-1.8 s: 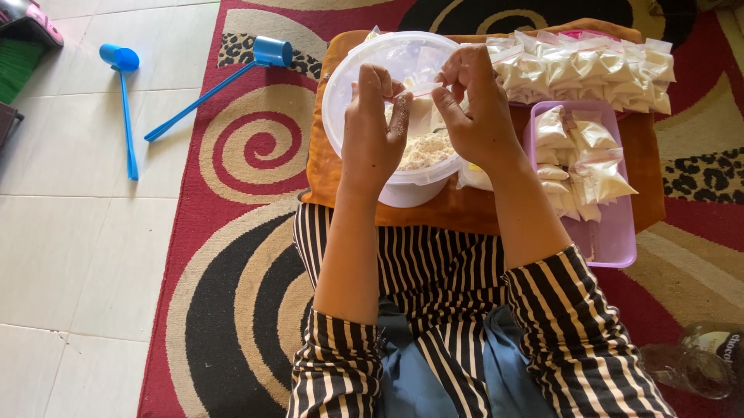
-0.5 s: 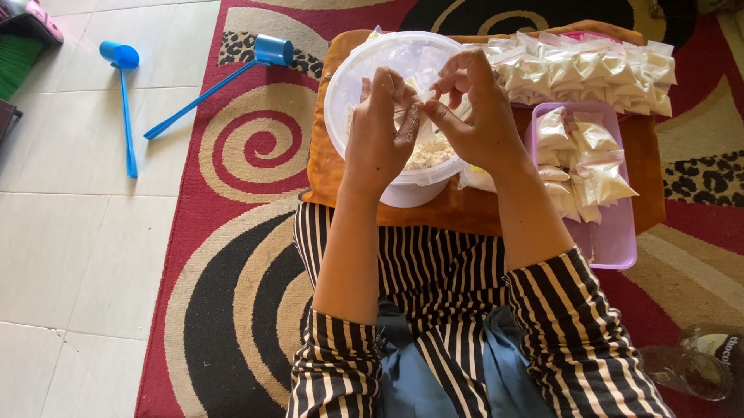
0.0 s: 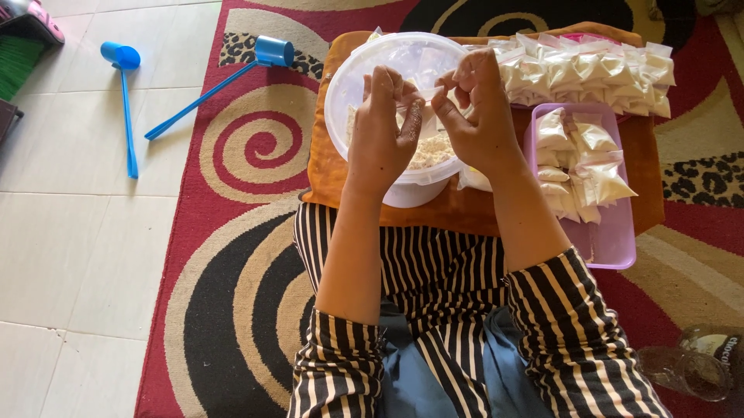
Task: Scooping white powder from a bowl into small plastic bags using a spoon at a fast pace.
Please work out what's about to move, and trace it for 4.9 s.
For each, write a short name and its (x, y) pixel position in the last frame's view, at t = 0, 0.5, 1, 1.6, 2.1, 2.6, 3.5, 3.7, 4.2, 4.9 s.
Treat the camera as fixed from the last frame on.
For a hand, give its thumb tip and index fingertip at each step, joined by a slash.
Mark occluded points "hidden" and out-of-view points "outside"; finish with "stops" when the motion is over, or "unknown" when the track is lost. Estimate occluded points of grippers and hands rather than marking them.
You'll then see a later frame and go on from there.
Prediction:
small zip bag of white powder: (427, 115) (431, 108) (431, 107) (429, 114) (424, 105) (434, 99) (599, 226) (567, 236) stops
pack of plastic bags with yellow label: (473, 179) (473, 179) (473, 179) (473, 179) (473, 179) (473, 179) (473, 179) (473, 179) (473, 179) (497, 157)
left hand: (418, 109)/(401, 90) (415, 100)/(394, 89) (412, 102)/(389, 95) (416, 106)/(391, 91) (408, 99)/(379, 92) (408, 92)/(382, 79) (432, 93)/(412, 82) (432, 93)/(413, 83) (433, 92)/(411, 82) (428, 95)/(407, 85)
right hand: (439, 100)/(462, 83) (452, 94)/(477, 80) (456, 92)/(478, 82) (447, 105)/(467, 88) (414, 119)/(445, 57) (429, 113)/(440, 74) (594, 237)/(608, 224) (565, 243)/(570, 238) (582, 213)/(595, 204) (513, 157)/(509, 140)

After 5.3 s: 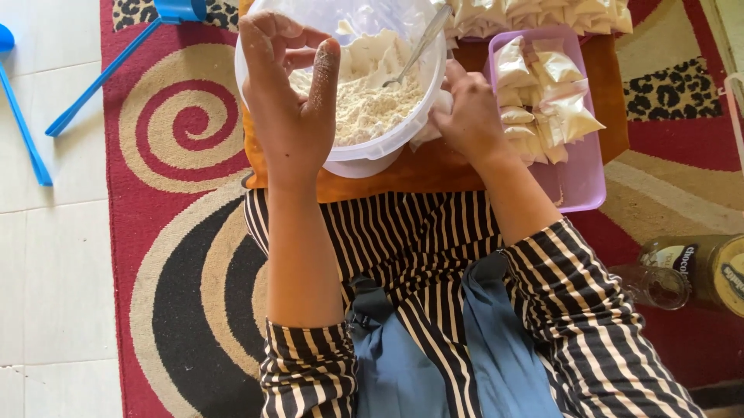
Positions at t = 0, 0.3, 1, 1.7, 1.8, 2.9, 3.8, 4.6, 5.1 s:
small clear zip bag: hidden hidden (489, 67) (356, 15) (352, 14) (326, 49) (321, 59) (324, 13) (333, 32)
pack of plastic bags with yellow label: (436, 116) (430, 127) (425, 137) stops
left hand: (335, 43)/(298, 32) (334, 40)/(298, 31) (332, 39)/(298, 29) (330, 47)/(344, 37) (307, 34)/(344, 42) (295, 14)/(296, 7) (293, 19)/(305, 24) (257, 12)/outside (357, 50)/(304, 3)
right hand: (428, 106)/(436, 69) (446, 101)/(443, 55) (506, 36)/(511, 15) outside outside outside (333, 24)/(321, 17) outside/(369, 20) outside/(346, 39)

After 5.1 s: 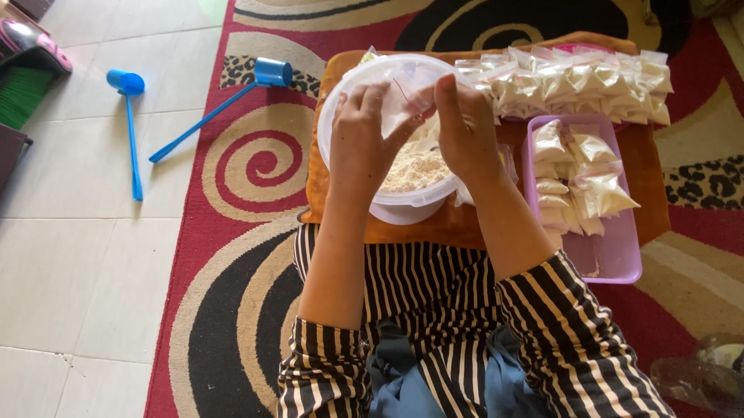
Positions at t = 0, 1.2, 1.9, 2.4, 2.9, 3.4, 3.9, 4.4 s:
small clear zip bag: (401, 104) (400, 115) (368, 103) (349, 98) (347, 100) (348, 102) (374, 108) (395, 121)
long metal spoon: hidden hidden hidden (402, 86) (408, 94) (412, 92) (481, 71) (504, 59)
left hand: (416, 118)/(382, 83) (425, 126)/(392, 88) (398, 97)/(357, 85) (379, 94)/(340, 84) (373, 93)/(339, 83) (377, 93)/(340, 85) (405, 105)/(369, 88) (426, 133)/(393, 104)
right hand: (451, 81)/(410, 110) (431, 90)/(414, 123) (428, 121)/(433, 120) (408, 65)/(407, 66) (413, 81)/(418, 80) (419, 74)/(426, 69) (513, 43)/(518, 37) (557, 9)/(565, 11)

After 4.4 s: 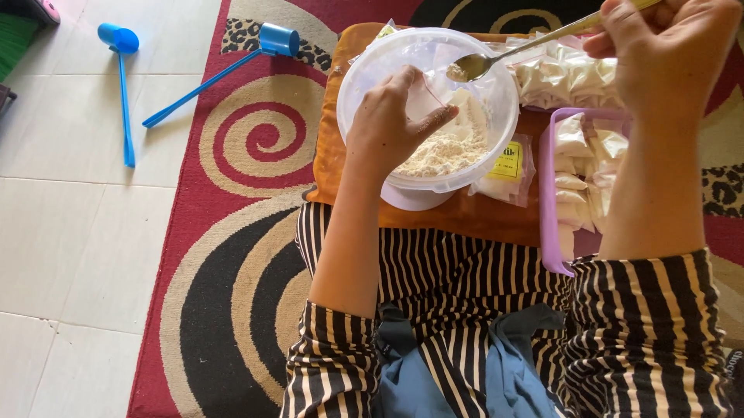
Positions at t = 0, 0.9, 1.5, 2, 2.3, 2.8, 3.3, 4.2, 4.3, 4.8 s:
small clear zip bag: (423, 99) (406, 81) (392, 76) (393, 76) (394, 77) (395, 76) (411, 85) (416, 93) (416, 89) (411, 82)
long metal spoon: (546, 38) (555, 12) (443, 68) (442, 73) (444, 72) (448, 67) (519, 42) (488, 75) (503, 60) (508, 56)
left hand: (456, 113)/(422, 81) (438, 82)/(403, 53) (427, 75)/(390, 58) (428, 76)/(392, 60) (429, 77)/(391, 58) (432, 76)/(395, 57) (446, 91)/(405, 59) (450, 98)/(415, 68) (448, 94)/(414, 69) (443, 87)/(410, 62)
right hand: outside (636, 3)/outside (450, 55)/(449, 58) (448, 59)/(450, 66) (449, 57)/(452, 63) (457, 51)/(458, 53) outside (514, 51)/(530, 56) (565, 40)/(567, 45) (569, 37)/(585, 33)

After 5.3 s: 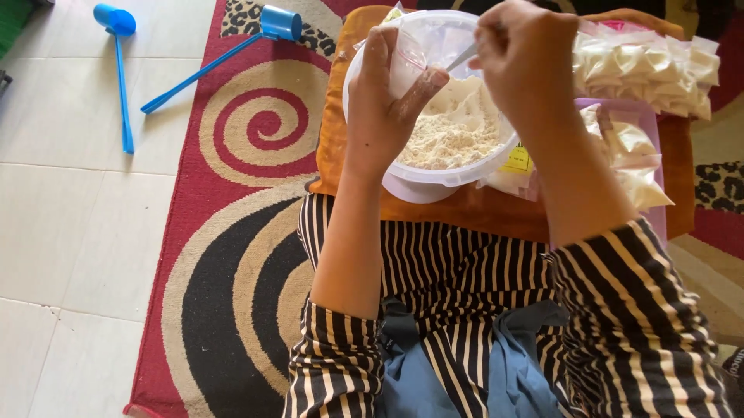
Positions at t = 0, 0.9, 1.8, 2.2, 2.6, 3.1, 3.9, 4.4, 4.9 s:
small clear zip bag: (407, 66) (411, 71) (434, 90) (430, 88) (409, 70) (406, 65) (409, 66) (414, 75) (430, 95)
long metal spoon: (465, 56) (455, 60) (564, 21) (523, 59) (567, 21) (456, 61) (460, 65) (507, 51) (556, 35)
left hand: (447, 73)/(407, 42) (453, 76)/(412, 52) (476, 110)/(429, 70) (474, 105)/(433, 69) (445, 64)/(412, 44) (445, 67)/(406, 48) (448, 69)/(405, 55) (455, 75)/(411, 56) (468, 114)/(424, 74)
right hand: (484, 22)/(483, 32) (470, 39)/(468, 37) outside/(664, 1) (573, 18)/(585, 29) outside (463, 42)/(462, 42) (464, 47)/(468, 55) (560, 12)/(561, 5) outside

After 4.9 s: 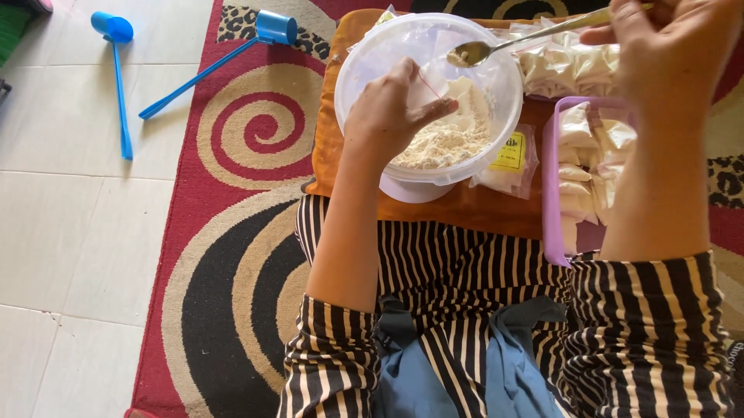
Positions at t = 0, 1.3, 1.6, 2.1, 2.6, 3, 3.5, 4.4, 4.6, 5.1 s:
small clear zip bag: (422, 92) (394, 66) (396, 64) (396, 63) (404, 69) (422, 87) (423, 86) (389, 65) stops
long metal spoon: (541, 33) (446, 60) (443, 66) (446, 66) (492, 44) (543, 24) (505, 57) (447, 70) (420, 93) (429, 84)
left hand: (458, 110)/(416, 73) (428, 60)/(399, 45) (431, 63)/(395, 50) (433, 63)/(396, 51) (442, 68)/(402, 54) (460, 105)/(418, 72) (460, 107)/(426, 72) (417, 59)/(394, 42) (424, 64)/(397, 43) (425, 68)/(396, 44)
right hand: outside (455, 41)/(455, 39) (447, 59)/(449, 60) (456, 49)/(454, 59) (547, 1)/(541, 3) outside (563, 20)/(564, 29) (473, 47)/(467, 43) (459, 56)/(458, 51) (456, 58)/(455, 55)

